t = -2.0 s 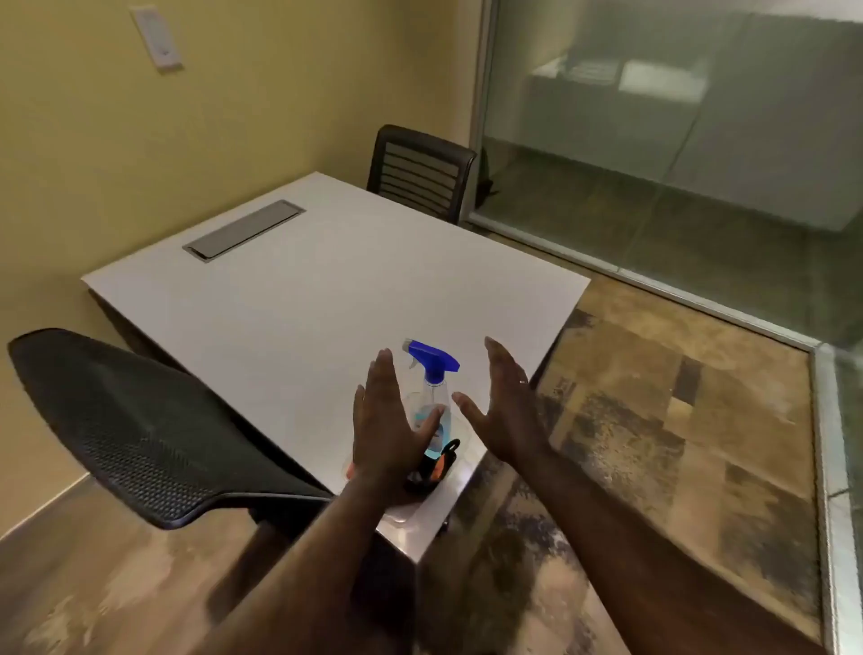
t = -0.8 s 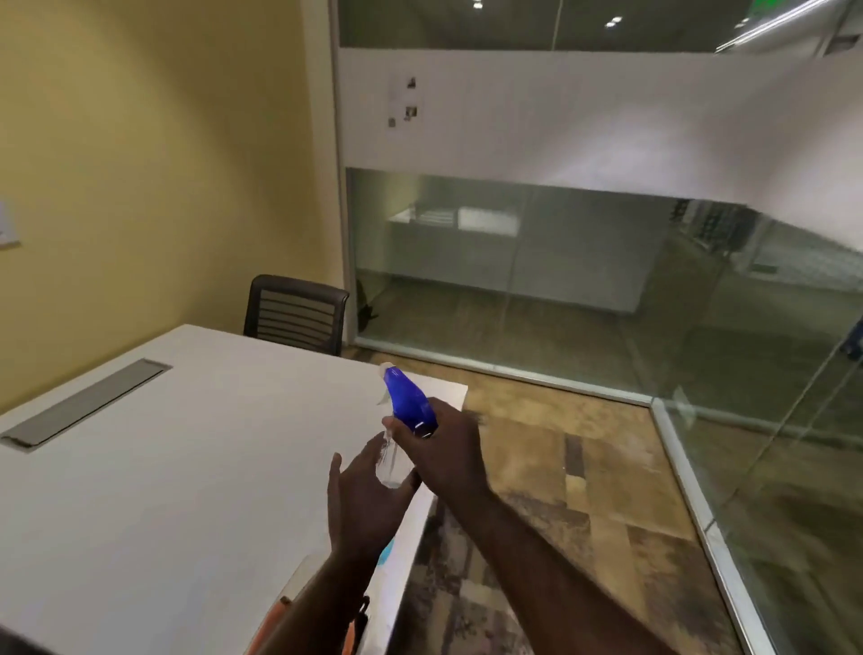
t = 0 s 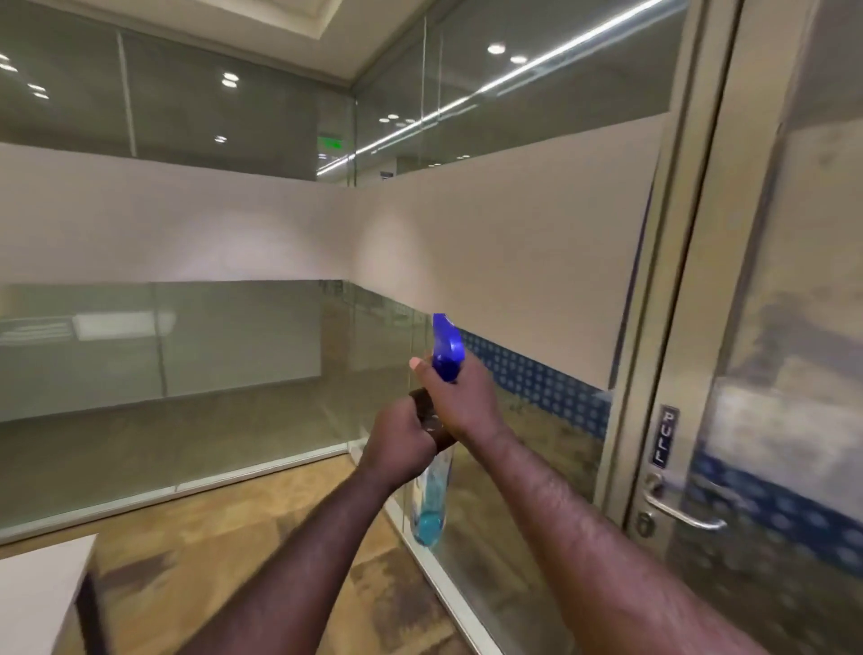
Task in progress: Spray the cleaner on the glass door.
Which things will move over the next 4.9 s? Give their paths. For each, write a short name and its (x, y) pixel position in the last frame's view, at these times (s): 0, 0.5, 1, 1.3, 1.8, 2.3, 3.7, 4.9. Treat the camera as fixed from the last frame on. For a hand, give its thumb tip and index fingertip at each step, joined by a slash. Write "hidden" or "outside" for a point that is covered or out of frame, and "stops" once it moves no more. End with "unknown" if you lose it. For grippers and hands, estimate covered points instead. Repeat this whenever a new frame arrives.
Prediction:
clear spray bottle with blue trigger: (437, 425) (709, 396) outside (860, 411) (848, 406) outside outside outside
left hand: (459, 433)/(453, 418) (737, 410)/(733, 393) outside outside outside outside outside outside
right hand: (413, 360)/(431, 379) (707, 332)/(715, 337) (856, 319)/outside (842, 328)/(853, 340) (828, 328)/(847, 333) outside outside outside

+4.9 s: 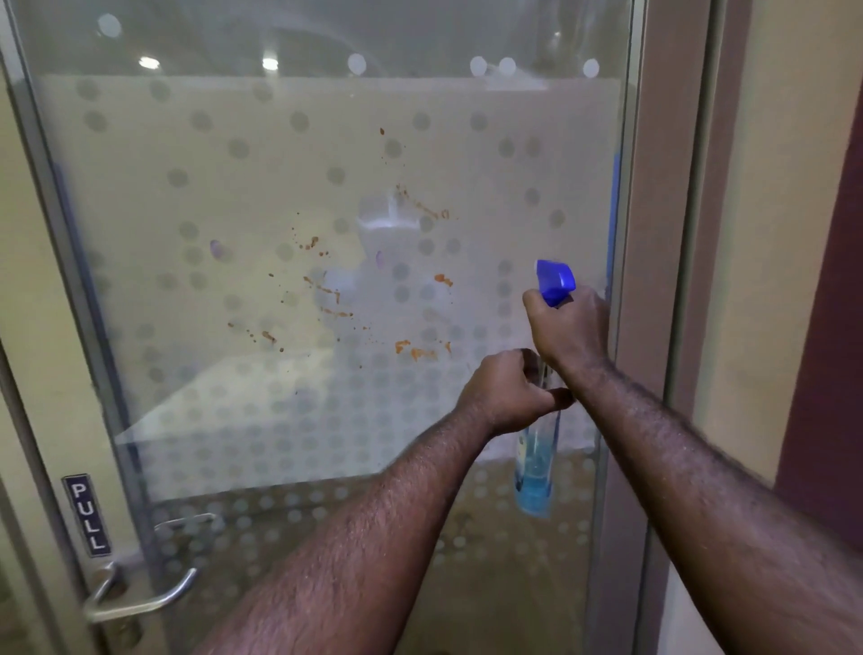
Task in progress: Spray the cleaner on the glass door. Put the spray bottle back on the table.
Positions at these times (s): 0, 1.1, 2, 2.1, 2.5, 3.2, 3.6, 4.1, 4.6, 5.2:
clear spray bottle with blue trigger: (545, 389) (389, 504) hidden hidden hidden hidden hidden hidden hidden hidden
left hand: (573, 400)/(544, 389) (412, 521)/(395, 506) unknown
right hand: (534, 299)/(545, 319) (368, 424)/(377, 438) unknown

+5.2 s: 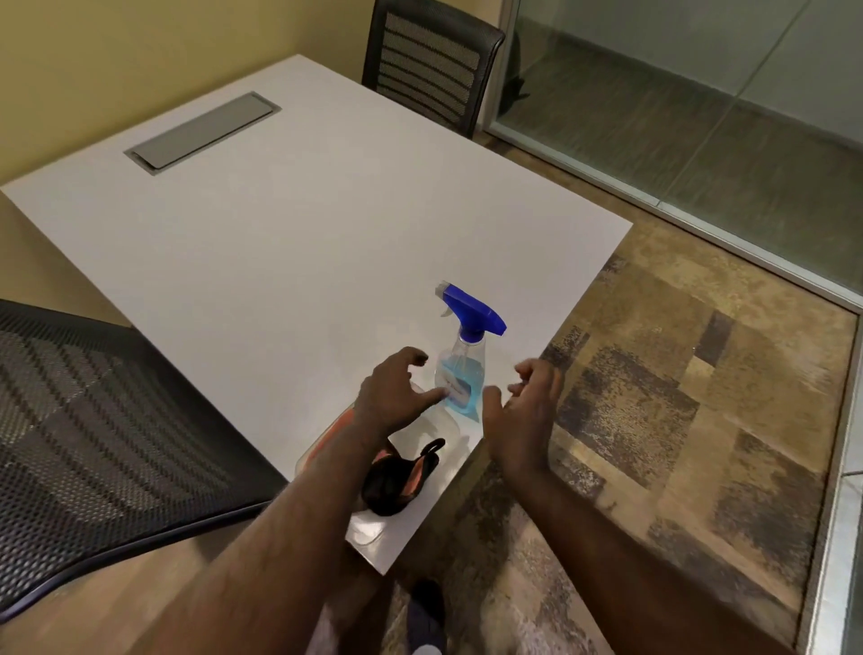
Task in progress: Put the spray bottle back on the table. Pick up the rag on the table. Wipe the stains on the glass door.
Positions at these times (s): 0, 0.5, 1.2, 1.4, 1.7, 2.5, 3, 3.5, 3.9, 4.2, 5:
orange rag with black trim: (378, 473) (363, 487) (364, 493) (364, 498) (366, 497) (385, 479) outside hidden hidden hidden hidden
left hand: (449, 392)/(424, 363) (383, 444)/(381, 432) (382, 445)/(369, 440) (379, 450)/(371, 444) (375, 446)/(370, 439) (371, 449)/(350, 423) outside/(546, 576) unknown
right hand: (479, 388)/(504, 370) (365, 486)/(397, 469) (365, 480)/(398, 478) (380, 486)/(401, 477) (381, 472)/(389, 475) (389, 456)/(406, 428) (642, 624)/(652, 609) unknown

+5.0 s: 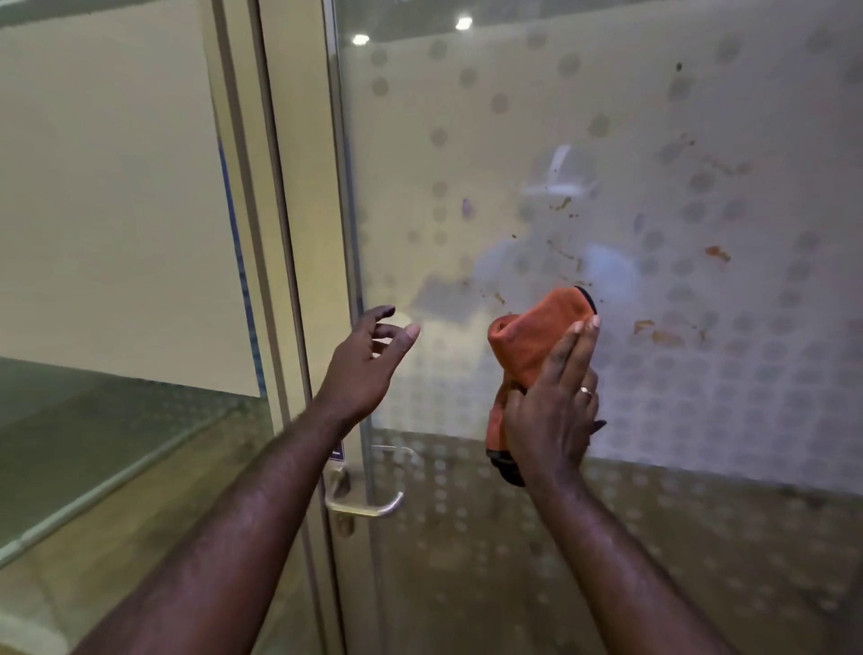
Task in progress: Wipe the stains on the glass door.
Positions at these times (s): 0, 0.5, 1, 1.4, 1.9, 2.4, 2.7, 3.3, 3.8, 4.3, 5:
orange rag with black trim: (539, 371) (528, 344) (504, 368) (478, 369) (532, 336) (542, 277) (465, 307) (454, 277) (464, 251) (452, 294) (451, 306)
left hand: (414, 324)/(399, 305) (413, 303)/(397, 267) (414, 296)/(396, 254) (413, 296)/(394, 252) (412, 298)/(392, 252) (410, 299)/(385, 250) stops
right hand: (519, 385)/(581, 325) (492, 345)/(553, 307) (491, 378)/(497, 330) (470, 371)/(469, 323) (517, 348)/(546, 291) (532, 282)/(557, 226) (450, 313)/(460, 258) (452, 280)/(448, 227) (458, 247)/(455, 194) (452, 293)/(444, 243) (447, 305)/(449, 259)

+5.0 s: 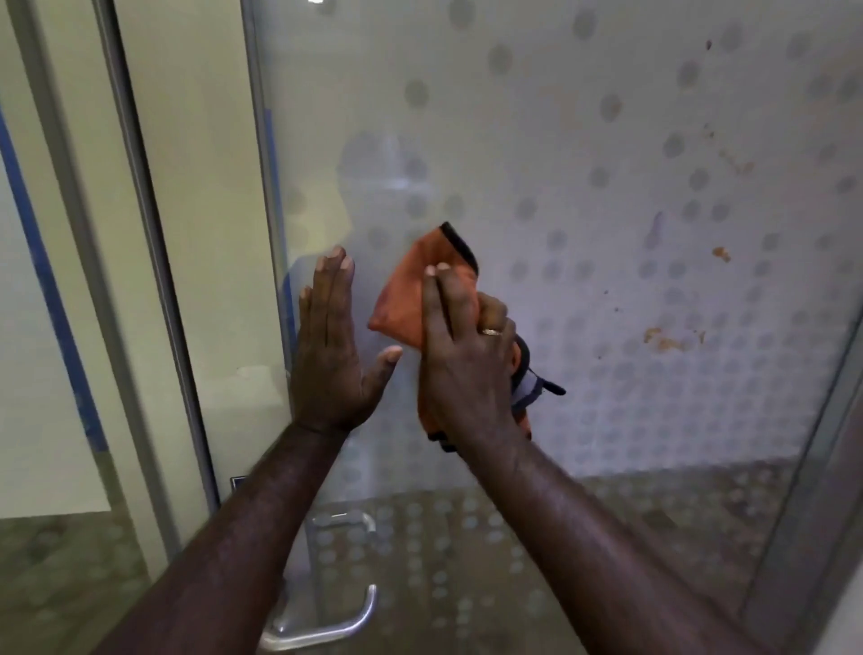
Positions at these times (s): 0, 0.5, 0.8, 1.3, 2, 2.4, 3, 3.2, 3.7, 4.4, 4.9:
orange rag with black trim: (452, 331) (455, 472) (456, 441) (546, 456) (613, 356) (753, 320) (773, 255) (670, 279) (755, 237) (760, 189) (786, 93)
left hand: (398, 329)/(338, 258) (399, 332)/(341, 263) (399, 337)/(341, 265) (477, 349)/(414, 280) (556, 306)/(494, 234) (555, 305)/(505, 230) (556, 305)/(510, 229) (560, 304)/(514, 227) (560, 304)/(513, 227) (559, 262)/(511, 187) (556, 263)/(504, 193)
right hand: (442, 329)/(446, 267) (436, 489)/(449, 425) (464, 444)/(473, 384) (524, 468)/(554, 397) (594, 357)/(618, 291) (729, 333)/(773, 262) (753, 262)/(800, 184) (639, 287)/(659, 213) (755, 222)/(803, 148) (754, 167)/(794, 96) (812, 47)/outside

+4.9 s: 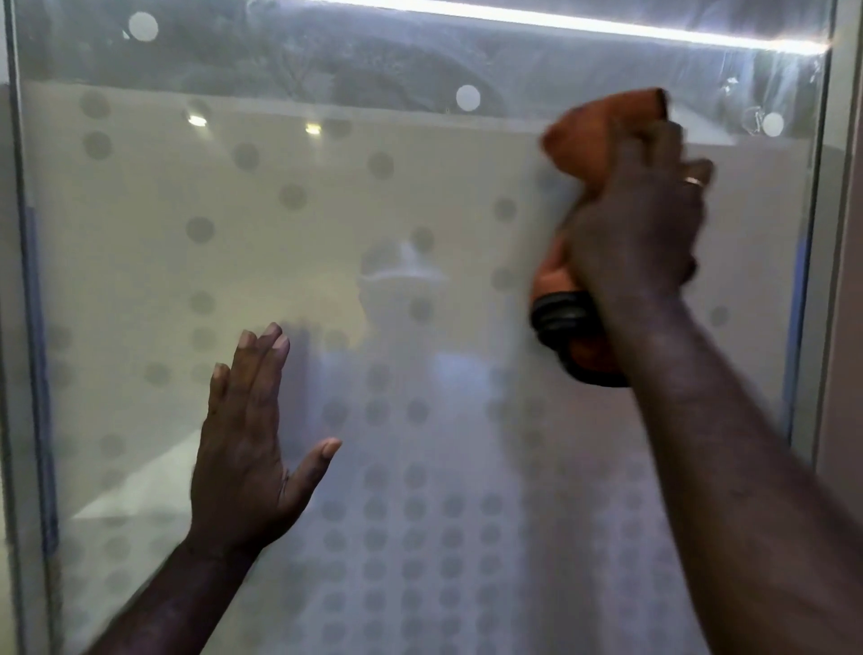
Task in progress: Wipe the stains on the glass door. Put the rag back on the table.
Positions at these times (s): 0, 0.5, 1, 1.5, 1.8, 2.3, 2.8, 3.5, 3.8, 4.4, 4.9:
orange rag with black trim: (604, 230) (645, 421) (326, 639) hidden hidden hidden hidden hidden hidden hidden hidden
left hand: (331, 418)/(275, 335) (329, 417)/(270, 336) (205, 654)/(211, 513) unknown
right hand: (613, 188)/(623, 120) (639, 415)/(669, 340) outside/(324, 542) unknown

